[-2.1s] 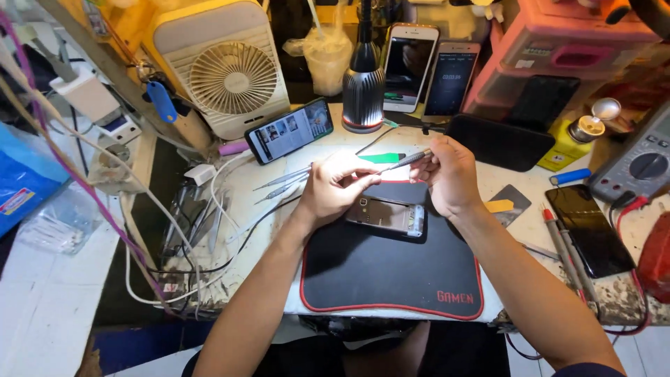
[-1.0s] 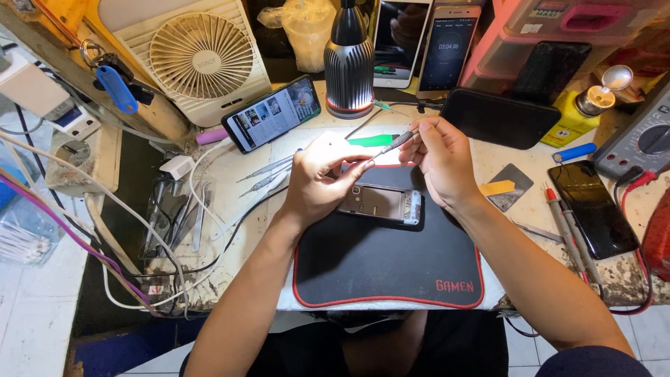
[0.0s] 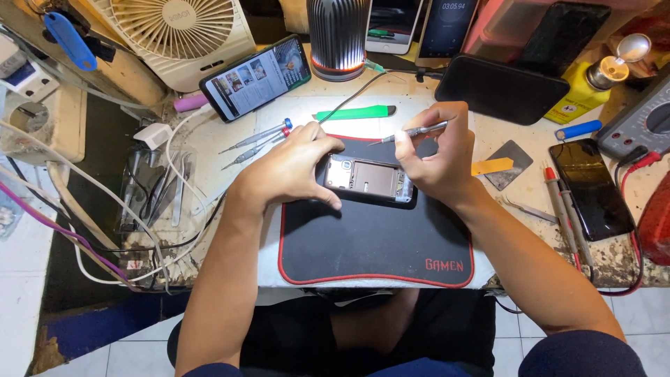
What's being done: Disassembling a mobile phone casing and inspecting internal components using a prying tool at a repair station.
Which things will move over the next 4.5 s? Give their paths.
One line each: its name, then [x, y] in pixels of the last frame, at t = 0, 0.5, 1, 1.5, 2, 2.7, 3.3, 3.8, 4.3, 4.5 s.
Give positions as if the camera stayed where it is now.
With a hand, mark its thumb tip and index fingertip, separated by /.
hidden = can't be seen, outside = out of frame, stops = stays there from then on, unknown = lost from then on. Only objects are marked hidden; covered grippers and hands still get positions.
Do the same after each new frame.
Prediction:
mobile phone with back cover removed: [367, 180] [375, 170] [375, 165] [363, 144] [364, 157] [340, 137] stops
slim metal prying tool: [415, 132] [423, 149] [428, 151] [455, 138] [418, 153] [387, 164] [385, 167] [382, 170] [379, 177] [379, 177]
left hand: [339, 211]/[340, 150] [348, 184]/[364, 133] [354, 180]/[369, 122] [360, 182]/[366, 119] [352, 135]/[368, 100] [327, 105]/[346, 76] [325, 99]/[345, 83] [323, 99]/[341, 82] [326, 101]/[341, 80] [330, 102]/[340, 80]
right hand: [395, 132]/[423, 116] [405, 146]/[432, 155] [411, 146]/[443, 148] [449, 132]/[490, 130] [407, 149]/[440, 150] [376, 162]/[403, 164] [362, 167]/[382, 164] [358, 172]/[380, 168] [352, 183]/[372, 176] [350, 182]/[372, 175]

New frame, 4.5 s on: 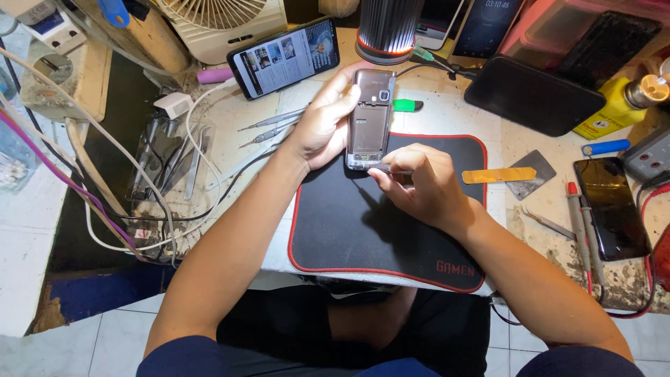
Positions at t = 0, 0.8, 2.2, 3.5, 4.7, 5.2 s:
mobile phone with back cover removed: [371, 119] [348, 115] [352, 120] [350, 117] [349, 118] [339, 109]
slim metal prying tool: [404, 171] [364, 175] [362, 176] [360, 172] [355, 175] [373, 172]
left hand: [361, 88]/[374, 66] [353, 79]/[363, 54] [364, 87]/[370, 58] [359, 83]/[362, 59] [362, 83]/[372, 66] [326, 60]/[377, 75]
right hand: [373, 173]/[397, 168] [370, 177]/[370, 174] [362, 175]/[363, 201] [363, 173]/[380, 178] [355, 181]/[372, 188] [367, 172]/[369, 174]

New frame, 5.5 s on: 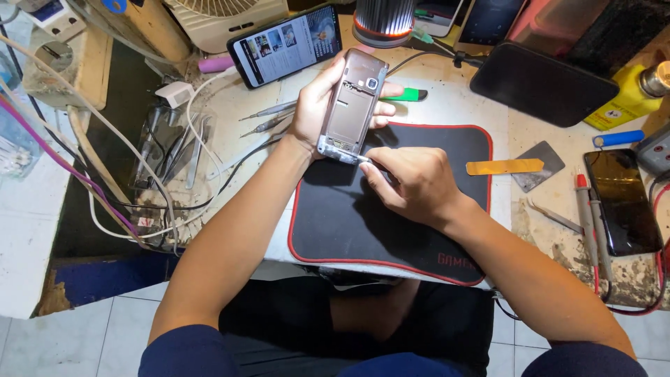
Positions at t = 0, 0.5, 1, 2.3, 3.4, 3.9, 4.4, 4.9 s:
mobile phone with back cover removed: [352, 107] [356, 110] [357, 111] [350, 116] [353, 128] stops
slim metal prying tool: [379, 165] [378, 167] [380, 166] outside hidden hidden hidden hidden
left hand: [341, 58]/[388, 75] [352, 63]/[374, 59] [357, 65]/[378, 62] [371, 87]/[373, 78] [379, 94]/[387, 91] [378, 94]/[387, 92] [378, 92]/[388, 88] [376, 92]/[387, 85]
right hand: [367, 164]/[369, 164] [366, 165]/[373, 169] [367, 164]/[375, 169] outside outside outside outside outside

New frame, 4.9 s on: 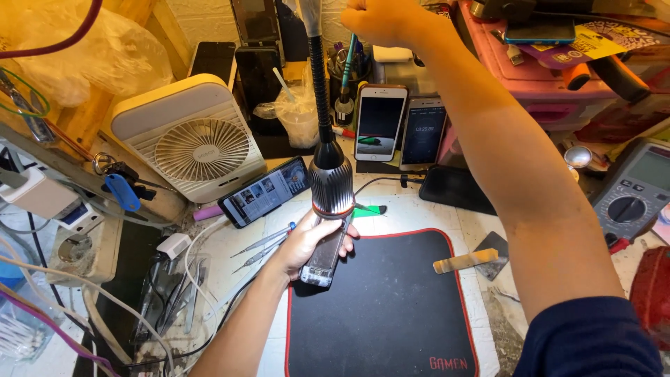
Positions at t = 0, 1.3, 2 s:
mobile phone with back cover removed: [326, 249] [317, 230] [322, 236]
blue-handled small brush: [350, 58] [344, 280] [349, 283]
left hand: [341, 219]/[350, 208] [319, 197]/[326, 186] [328, 205]/[334, 186]
right hand: [354, 18]/[370, 25] [344, 283]/[339, 280] [336, 283]/[347, 297]

